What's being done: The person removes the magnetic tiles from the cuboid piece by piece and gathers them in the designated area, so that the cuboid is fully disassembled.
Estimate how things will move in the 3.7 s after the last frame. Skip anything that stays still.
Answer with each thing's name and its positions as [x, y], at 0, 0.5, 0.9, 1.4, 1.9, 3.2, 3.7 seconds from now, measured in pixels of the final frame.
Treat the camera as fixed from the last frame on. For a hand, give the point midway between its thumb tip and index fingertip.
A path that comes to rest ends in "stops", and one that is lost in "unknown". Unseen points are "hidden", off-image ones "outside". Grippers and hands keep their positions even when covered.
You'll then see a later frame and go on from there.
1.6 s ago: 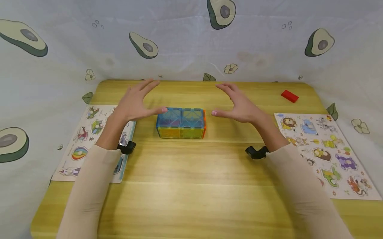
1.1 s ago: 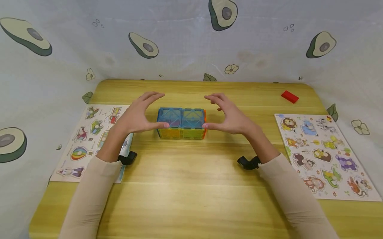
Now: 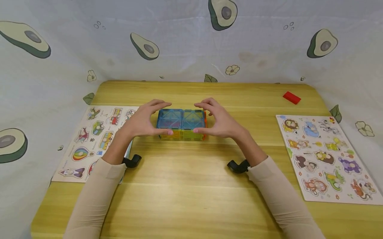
light blue patterned square tile: [193, 119] [193, 119] [194, 120] [193, 120] [194, 119] [215, 92] [213, 94]
right hand: [201, 118] [197, 120] [196, 120] [197, 121] [197, 120] [220, 93] [217, 95]

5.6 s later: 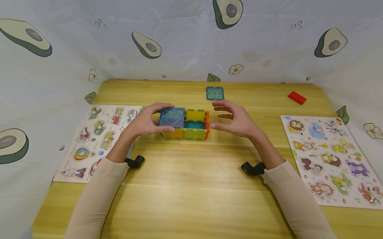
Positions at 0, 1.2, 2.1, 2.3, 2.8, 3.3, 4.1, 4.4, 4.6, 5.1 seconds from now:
orange square tile: [208, 125] [208, 124] [209, 124] [210, 124] [217, 120] [230, 104] [239, 93] stops
right hand: [219, 114] [213, 123] [215, 126] [217, 125] [223, 121] [235, 105] [243, 93] stops

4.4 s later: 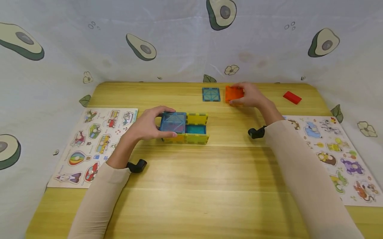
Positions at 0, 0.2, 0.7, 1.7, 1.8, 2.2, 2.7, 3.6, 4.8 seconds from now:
yellow square tile: [197, 139] [197, 139] [197, 139] [197, 139] [197, 139] [197, 139] [197, 139] [196, 140] [213, 128]
right hand: [238, 94] [238, 95] [238, 95] [227, 106] [225, 109] [217, 123] [211, 131] [203, 138] [222, 120]

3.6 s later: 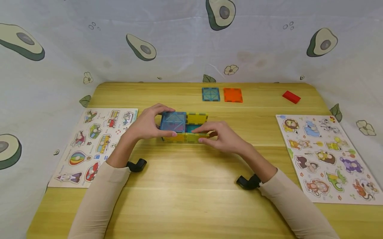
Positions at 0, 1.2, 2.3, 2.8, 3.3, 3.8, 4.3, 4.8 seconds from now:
yellow square tile: [196, 138] [213, 126] [261, 93] [256, 96] stops
right hand: [203, 137] [222, 120] [272, 85] [270, 90] [269, 91] [269, 90] [245, 91] [224, 105]

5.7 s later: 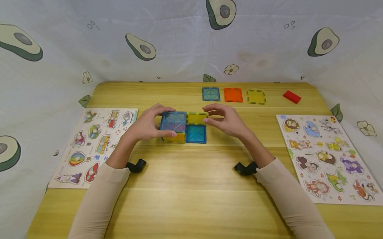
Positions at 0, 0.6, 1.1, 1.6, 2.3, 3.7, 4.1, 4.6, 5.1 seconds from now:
yellow square tile: [197, 118] [197, 118] [197, 119] [198, 118] [212, 110] stops
right hand: [211, 115] [207, 115] [204, 116] [207, 115] [221, 103] [221, 110] [217, 113] [201, 126] [196, 132]

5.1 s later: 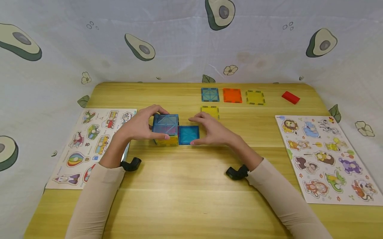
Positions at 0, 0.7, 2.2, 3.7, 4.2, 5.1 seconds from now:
magnetic tile box structure: [166, 129] [166, 128] [167, 129] [166, 129] [168, 128] [176, 125]
teal blue square tile: [189, 135] [189, 135] [214, 122] [235, 114] stops
left hand: [175, 126] [175, 126] [175, 126] [175, 126] [177, 125] [183, 122]
right hand: [196, 132] [192, 136] [218, 123] [240, 115] [238, 113] [200, 119]

